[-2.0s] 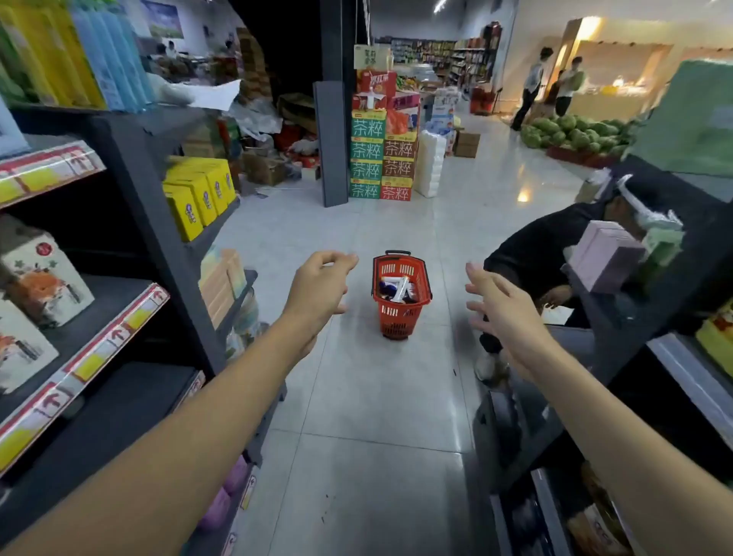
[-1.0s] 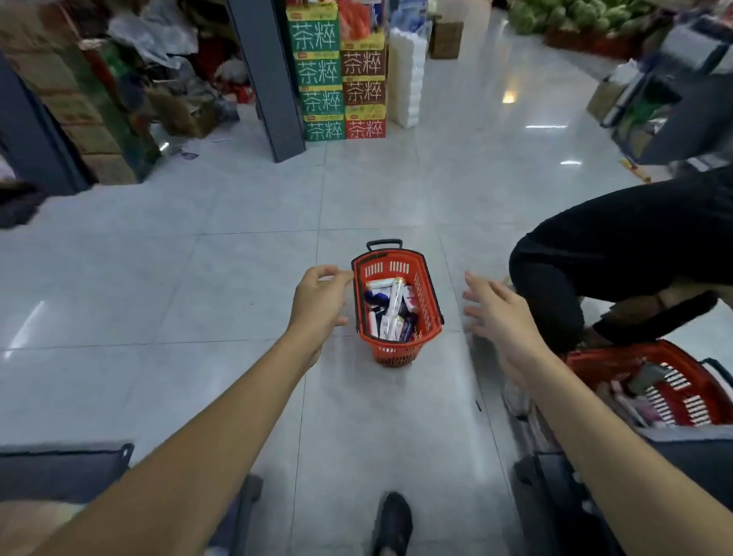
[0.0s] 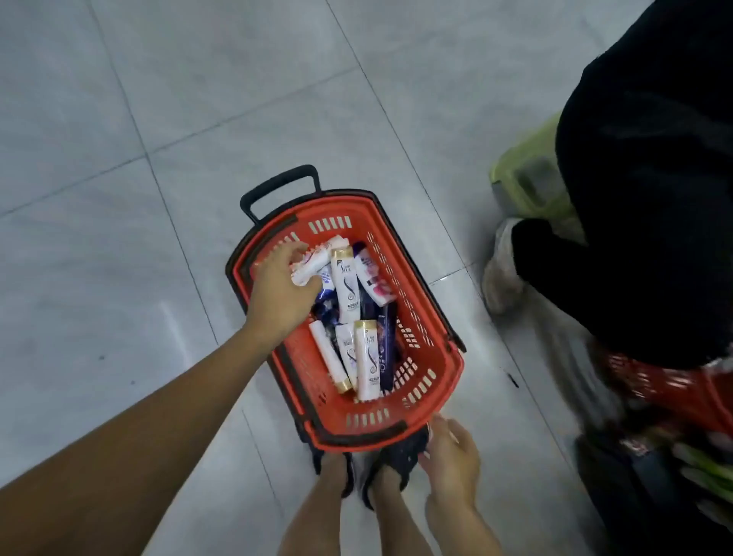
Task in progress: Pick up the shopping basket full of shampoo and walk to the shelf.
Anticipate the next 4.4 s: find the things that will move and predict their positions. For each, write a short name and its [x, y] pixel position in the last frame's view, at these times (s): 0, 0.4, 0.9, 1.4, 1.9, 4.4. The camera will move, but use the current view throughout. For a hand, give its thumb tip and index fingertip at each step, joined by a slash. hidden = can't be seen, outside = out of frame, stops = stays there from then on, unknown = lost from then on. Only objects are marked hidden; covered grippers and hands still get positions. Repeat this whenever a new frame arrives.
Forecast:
red shopping basket: [347, 321] [345, 322] [353, 324] [409, 388] [493, 525] outside
left hand: [317, 281]/[309, 248] [310, 232]/[305, 199] [306, 230]/[297, 213] [363, 285]/[357, 264] [507, 412]/[506, 385] outside
right hand: [426, 412]/[426, 415] [413, 434]/[432, 448] [435, 396]/[439, 399] [512, 475]/[519, 477] outside outside

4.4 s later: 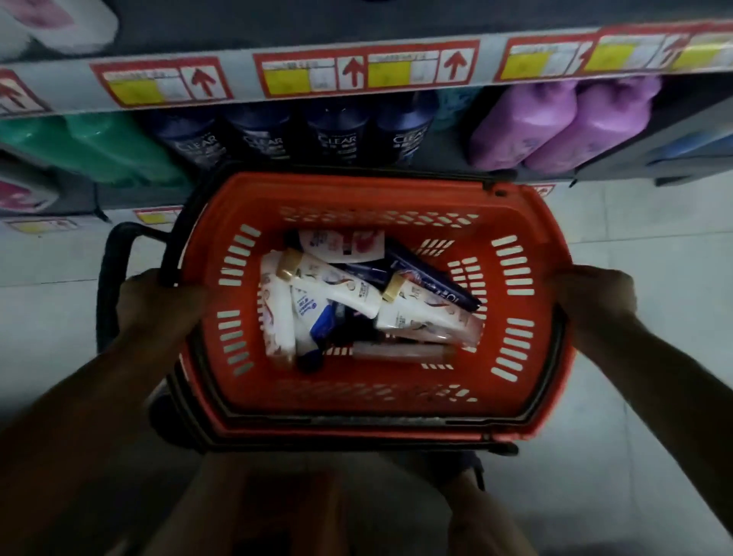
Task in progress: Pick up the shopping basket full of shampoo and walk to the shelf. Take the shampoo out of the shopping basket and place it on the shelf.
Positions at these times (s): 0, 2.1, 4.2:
red shopping basket: [372, 310] [304, 298] [304, 298]
white Slek bottle with gold cap: [431, 311] [431, 311] [367, 307]
left hand: [219, 287]/[201, 274] [251, 316]/[260, 252] [277, 362]/[301, 299]
right hand: [545, 289]/[541, 279] [280, 288]/[289, 247] [379, 336]/[389, 305]

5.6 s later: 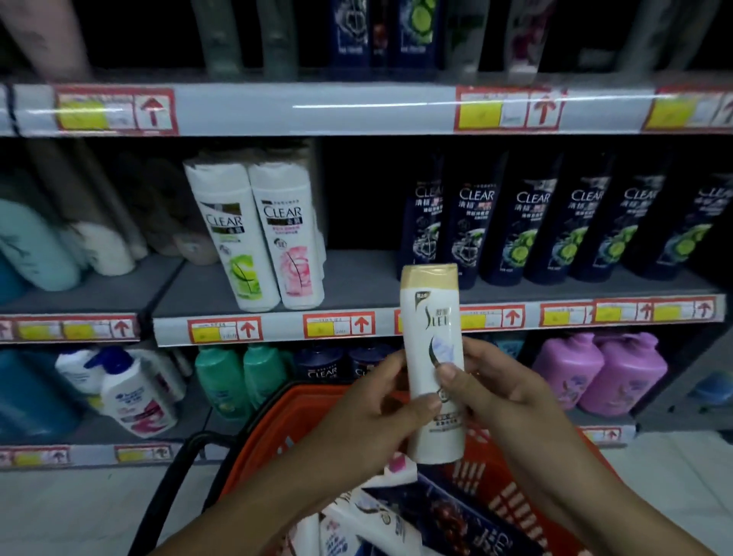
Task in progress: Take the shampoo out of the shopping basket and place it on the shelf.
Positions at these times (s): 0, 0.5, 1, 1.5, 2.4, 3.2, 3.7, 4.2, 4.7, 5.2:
white Slek bottle with gold cap: [433, 362] [480, 255] outside outside outside outside stops
white Slek bottle with gold cap: [372, 522] [372, 522] [372, 522] [372, 522] [372, 522] [372, 522] [372, 522] [380, 512] [457, 390] [490, 338]
left hand: [438, 393]/[438, 341] [474, 297]/[479, 241] outside outside [691, 13]/[660, 21] [652, 110]/[630, 69] [379, 486]/[367, 448] [378, 504]/[374, 464] [423, 464]/[415, 424] [456, 296]/[458, 262]
right hand: [444, 373]/[433, 346] [503, 266]/[488, 232] [722, 135]/outside outside [680, 30]/[689, 25] [635, 154]/[620, 146] outside outside [447, 389]/[441, 386] [559, 367]/[587, 307]

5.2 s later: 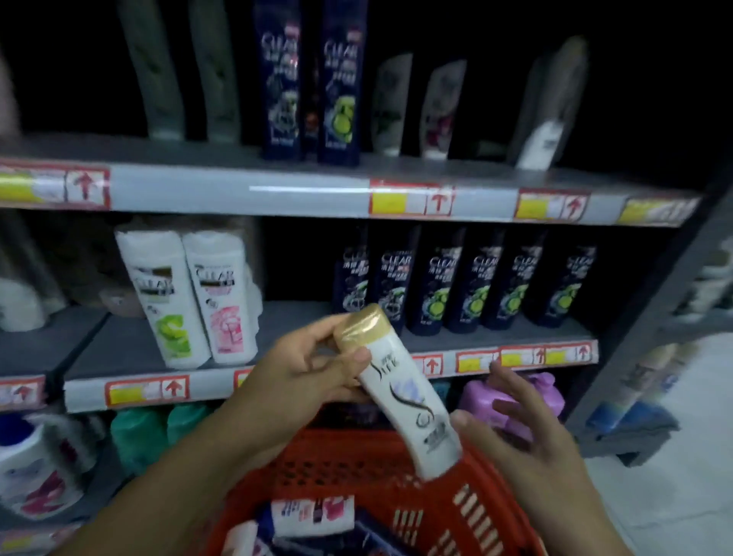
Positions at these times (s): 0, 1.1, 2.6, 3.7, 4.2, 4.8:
white Slek bottle with gold cap: [400, 391] [619, 104] [609, 100] stops
white and pink Head & Shoulders bottle: [309, 516] [309, 516] [309, 516] [307, 502] [310, 498] [361, 348]
left hand: [367, 357]/[374, 324] [619, 124]/[624, 107] [538, 143]/[510, 111] [262, 533]/[269, 507] [289, 513]/[279, 526] [384, 374]/[383, 324]
right hand: [451, 417]/[478, 361] [622, 105]/[638, 88] [587, 124]/[570, 130] [326, 523]/[340, 483] [315, 515]/[338, 542] [366, 376]/[381, 337]

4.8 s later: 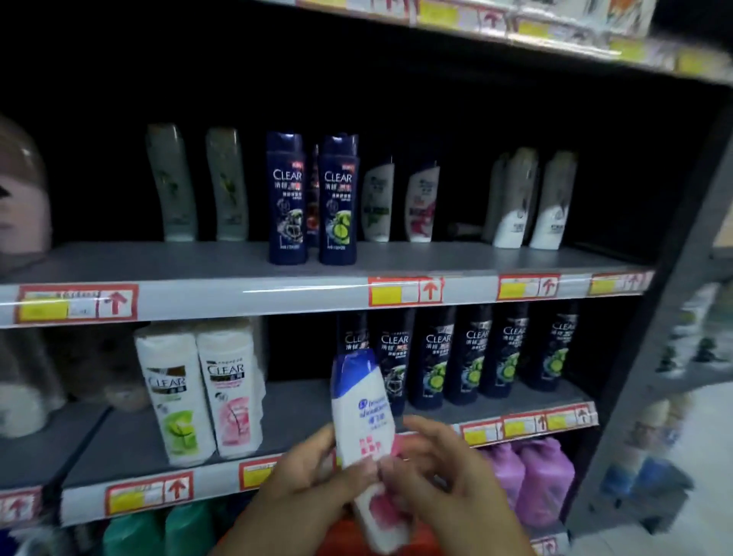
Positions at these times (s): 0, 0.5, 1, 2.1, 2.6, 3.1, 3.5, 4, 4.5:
white and pink Head & Shoulders bottle: [370, 449] [481, 197] [436, 196] hidden hidden hidden [427, 202] stops
white and pink Head & Shoulders bottle: outside outside outside outside outside outside [445, 365] [441, 171] [385, 192]
left hand: [397, 483]/[390, 424] [464, 220]/[460, 188] [431, 206]/[418, 195] [349, 444]/[342, 408] outside outside [444, 424]/[451, 391] [429, 209]/[426, 192] [380, 218]/[379, 216]
right hand: [377, 479]/[388, 436] [468, 224]/[473, 202] [432, 212]/[435, 211] [388, 431]/[383, 420] outside outside [434, 367]/[438, 332] [418, 198]/[433, 189] [379, 212]/[388, 207]

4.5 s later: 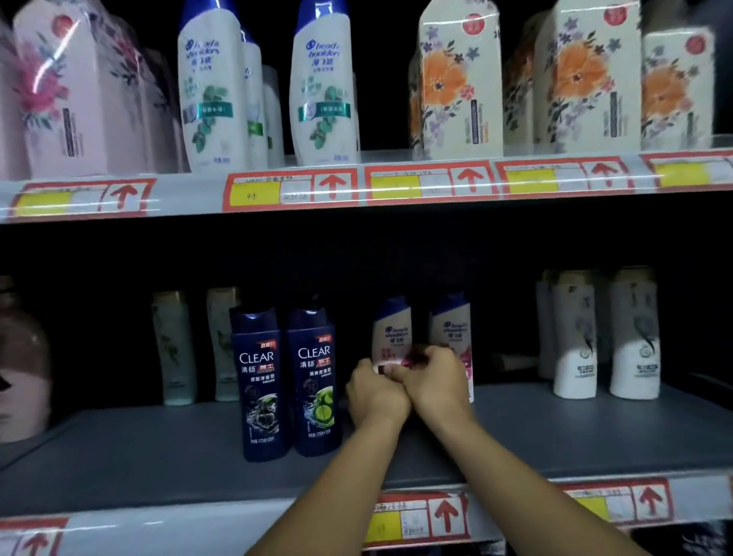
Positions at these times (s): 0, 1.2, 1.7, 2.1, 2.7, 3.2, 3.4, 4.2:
white Slek bottle with gold cap: outside outside outside outside outside outside outside [610, 341]
left hand: [388, 377]/[389, 372] outside outside outside outside outside outside/[698, 416] [611, 382]/[584, 360]
right hand: [387, 369]/[398, 361] outside outside outside outside outside [717, 389]/[711, 357] [593, 337]/[599, 333]

